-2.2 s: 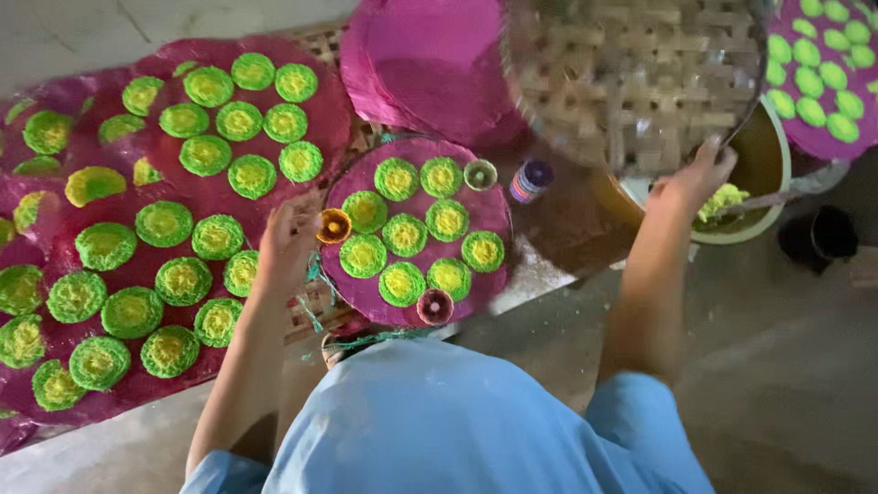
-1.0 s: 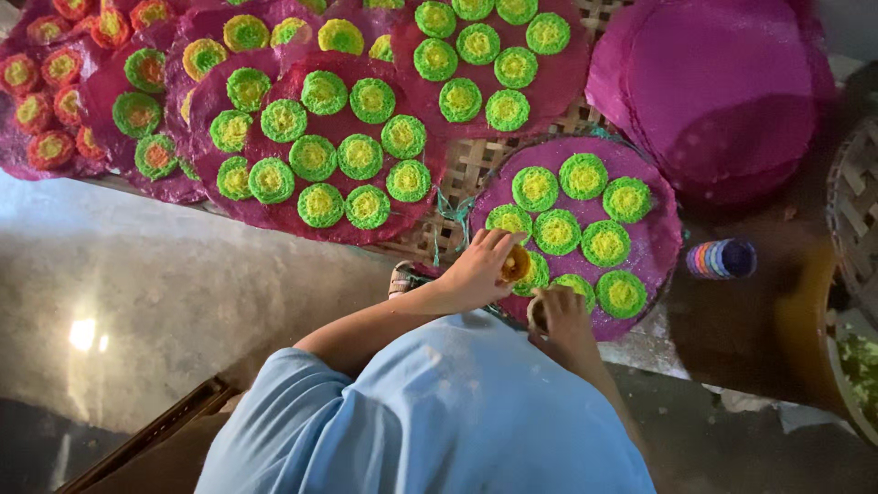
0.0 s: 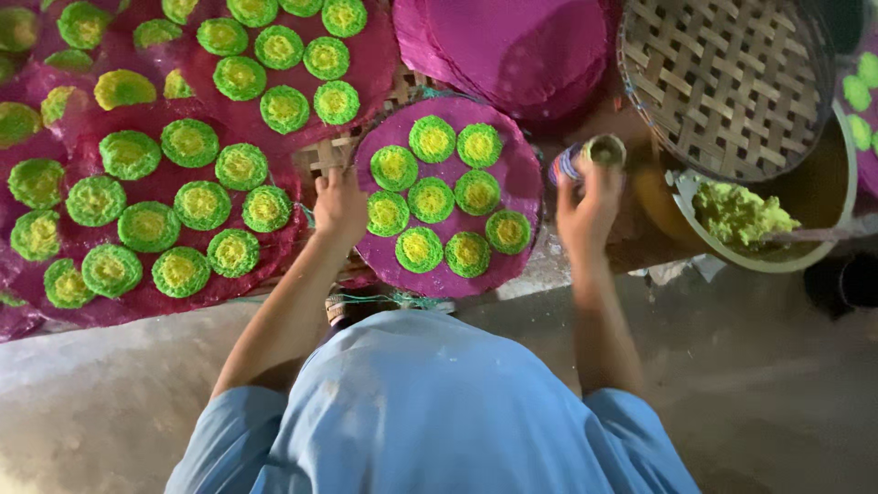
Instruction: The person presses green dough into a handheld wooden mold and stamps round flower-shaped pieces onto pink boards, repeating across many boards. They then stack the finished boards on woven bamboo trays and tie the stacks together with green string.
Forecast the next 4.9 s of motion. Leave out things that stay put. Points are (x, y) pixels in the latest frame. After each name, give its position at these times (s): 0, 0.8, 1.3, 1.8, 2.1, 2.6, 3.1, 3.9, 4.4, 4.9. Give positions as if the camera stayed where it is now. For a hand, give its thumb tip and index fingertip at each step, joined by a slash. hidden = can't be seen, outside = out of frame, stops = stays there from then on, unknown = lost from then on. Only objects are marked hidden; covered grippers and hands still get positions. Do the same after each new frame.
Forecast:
bamboo tray with green string: (382, 290) (382, 290) (382, 290) (365, 204) (406, 222) (470, 252) (532, 174) outside outside outside
pink sheet with green dough flowers: (446, 196) (425, 173) (219, 189) (219, 189) (219, 189) (219, 189) hidden hidden hidden hidden
stack of colorful small cups: (582, 161) (534, 150) (534, 150) (534, 150) (569, 180) (589, 191) (859, 344) outside outside outside
small olive green cup: (605, 152) (564, 142) (564, 142) (564, 142) (590, 168) (619, 194) outside outside hidden hidden
left hand: (365, 192)/(352, 162) (343, 119)/(340, 106) (39, 210)/(23, 206) (362, 254)/(365, 227) (362, 253)/(357, 231) (351, 223)/(336, 214) (359, 234)/(333, 219) (675, 197)/(643, 173) (787, 197)/(734, 176) (837, 183)/(794, 143)
right hand: (552, 178)/(577, 160) (497, 135)/(504, 132) (460, 199)/(470, 180) (602, 231)/(599, 229) (631, 153)/(617, 172) (598, 154)/(561, 142) (808, 321)/(735, 258) outside outside outside

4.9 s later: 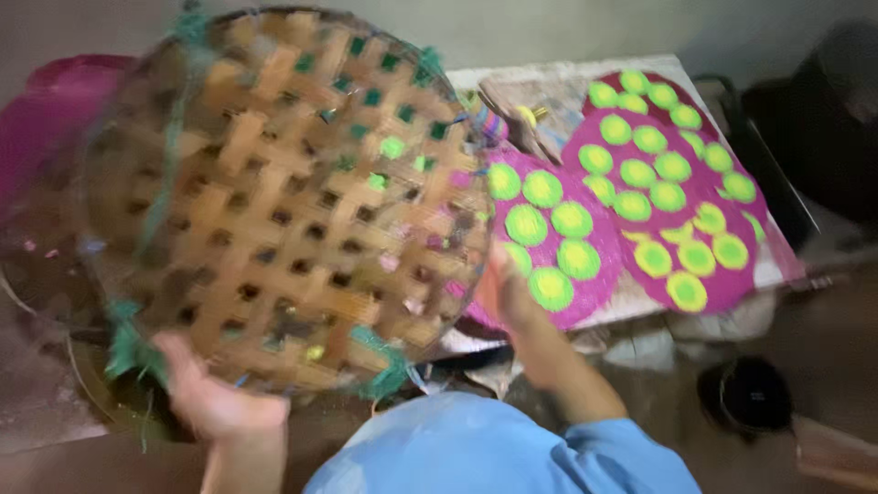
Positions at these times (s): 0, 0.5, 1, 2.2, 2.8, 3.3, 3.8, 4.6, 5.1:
bamboo tray with green string: (288, 199) (797, 369) (813, 414) (571, 189) (669, 130) (522, 318) (533, 162) hidden hidden
pink sheet with green dough flowers: (542, 240) (542, 240) (515, 234) (539, 261) (620, 216) (517, 232) stops
stack of colorful small cups: (486, 121) (486, 121) (486, 121) (486, 121) (486, 121) (486, 121) (486, 121) (471, 109) (474, 133)
left hand: (154, 354)/(181, 296) (433, 476)/(465, 436) (557, 313)/(559, 283) (598, 333)/(603, 319) (427, 238)/(415, 226) (434, 285)/(430, 268) (401, 295)/(390, 279) (400, 341)/(390, 325) (419, 273)/(413, 256)
right hand: (507, 254)/(467, 215) outside outside (583, 303)/(583, 278) (682, 288)/(661, 267) (575, 293)/(571, 285) (581, 264)/(571, 263) (447, 89)/(455, 55) (428, 198)/(424, 162)

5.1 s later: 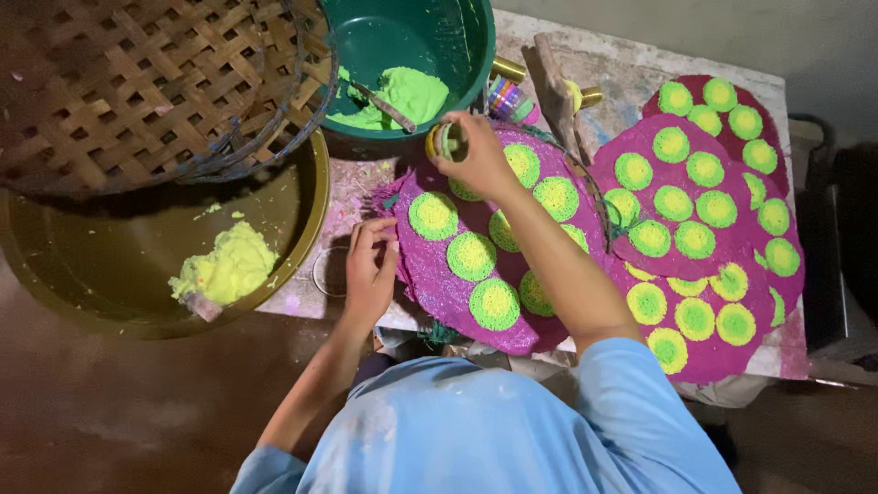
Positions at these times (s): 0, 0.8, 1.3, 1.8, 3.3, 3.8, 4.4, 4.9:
woven bamboo tray: (130, 82) (130, 82) (130, 82) (130, 82) (273, 88) (524, 251) stops
small amber cup: (438, 141) (436, 168) (436, 168) (436, 168) hidden hidden hidden hidden
small olive green cup: (453, 140) (459, 305) hidden hidden hidden hidden hidden hidden
small blue cup: hidden (466, 146) (466, 146) (483, 114) (534, 90) stops
left hand: (393, 244)/(393, 224) (419, 296)/(415, 269) (416, 297)/(410, 269) (317, 330)/(305, 311) (146, 161)/(121, 140) (415, 265)/(408, 234) (395, 244)/(384, 207) (626, 158)/(621, 143)
right hand: (436, 163)/(444, 122) (452, 343)/(452, 277) (545, 253)/(584, 209) (473, 109)/(490, 77) (567, 112)/(563, 71) (638, 283)/(654, 265) (679, 276)/(696, 260) (732, 216)/(742, 229)

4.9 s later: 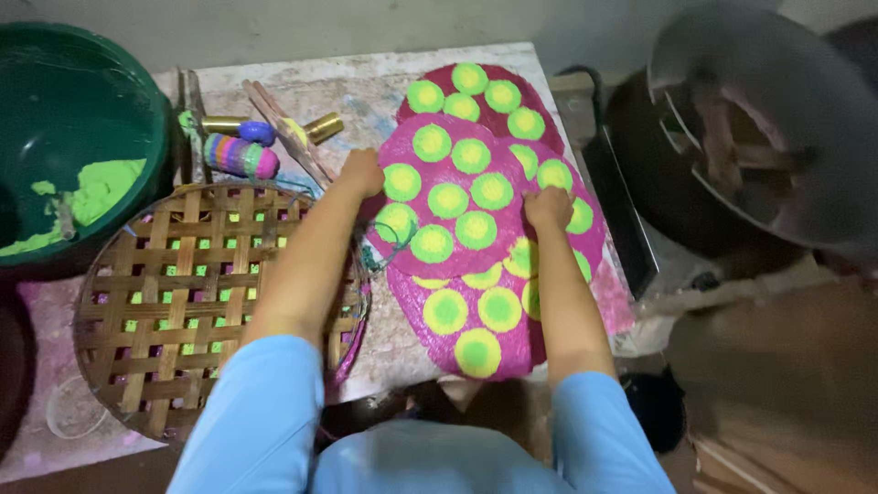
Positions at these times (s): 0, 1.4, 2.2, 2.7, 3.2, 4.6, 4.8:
pink sheet with green dough flowers: (446, 195) (394, 141) (256, 278) (224, 287) stops
stack of colorful small cups: (240, 156) (240, 156) (240, 156) (226, 140) (236, 134) (176, 288) (225, 372)
small orange cup: hidden hidden hidden hidden hidden (173, 296) (216, 381)
right hand: (524, 183)/(539, 191) (540, 21)/(528, 27) (386, 198)/(392, 193) (262, 174)/(252, 161) (231, 124)/(226, 104) (199, 324)/(167, 271) (249, 406)/(202, 351)

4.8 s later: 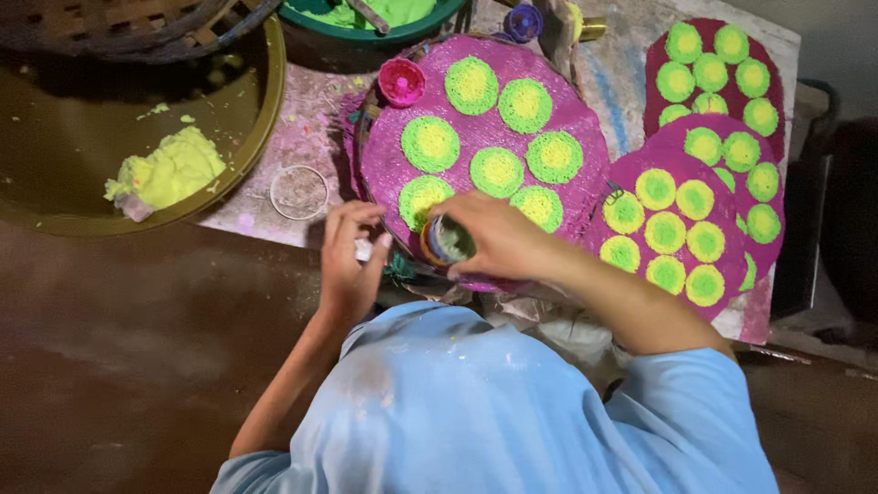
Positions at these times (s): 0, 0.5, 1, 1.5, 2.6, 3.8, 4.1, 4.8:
woven bamboo tray: (117, 21) (117, 21) (117, 21) outside (502, 164) (462, 166) stops
pink sheet with yellow-rimmed dough flowers: (665, 236) (665, 236) (665, 236) (665, 236) (665, 236) (643, 252) (655, 250) (808, 314)
stack of colorful small cups: (446, 239) (603, 157) (592, 53) (522, 11) hidden (523, 35) stops
left hand: (387, 239)/(380, 210) (454, 279)/(435, 216) (433, 256)/(407, 199) outside (361, 170)/(355, 137) (591, 228)/(584, 202) (596, 222)/(594, 200) (729, 236)/(745, 211)
right hand: (450, 277)/(433, 211) (576, 190)/(612, 132) (555, 74)/(595, 35) outside (621, 206)/(610, 221) (718, 293)/(722, 302) (729, 293)/(730, 296) outside

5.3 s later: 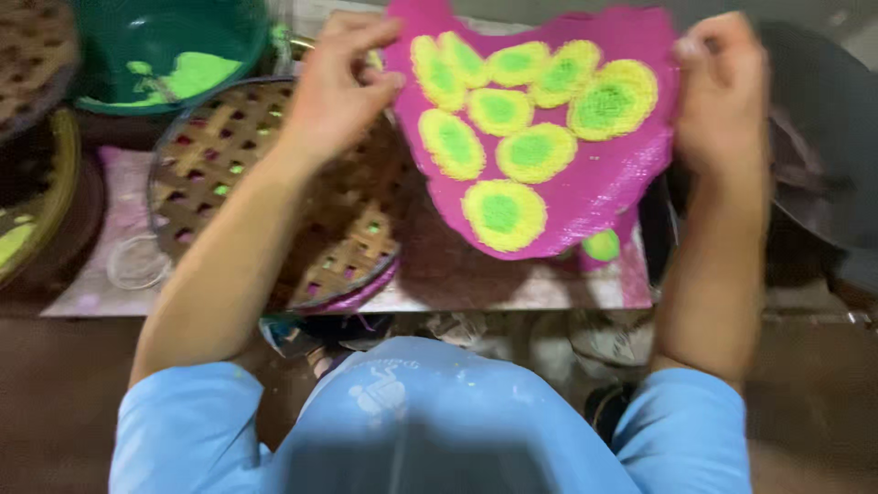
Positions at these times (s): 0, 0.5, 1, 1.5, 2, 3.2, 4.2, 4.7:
woven bamboo tray: (30, 62) (30, 62) (30, 62) (30, 62) (30, 62) (30, 62) (30, 62) outside
pink sheet with yellow-rimmed dough flowers: (528, 130) (272, 176) (258, 173) stops
stack of colorful small cups: (342, 85) (342, 85) (342, 85) (335, 77) outside (259, 66) hidden hidden
small blue cup: hidden hidden hidden hidden outside (223, 84) (208, 80) (208, 80)
small pale green cup: hidden hidden hidden hidden (266, 50) (194, 263) (205, 253) (205, 253)
left hand: (397, 82)/(401, 30) (173, 207)/(143, 162) (140, 243)/(97, 218) (110, 279)/(68, 255) (165, 212)/(142, 185) (167, 255)/(187, 230) (72, 227)/(70, 204) outside
right hand: (681, 49)/(685, 54) (411, 122)/(413, 123) (388, 103)/(390, 81) (323, 85)/(315, 83) (273, 35)/outside (251, 104)/(237, 33) (368, 243)/(389, 182) (374, 179)/(395, 127)

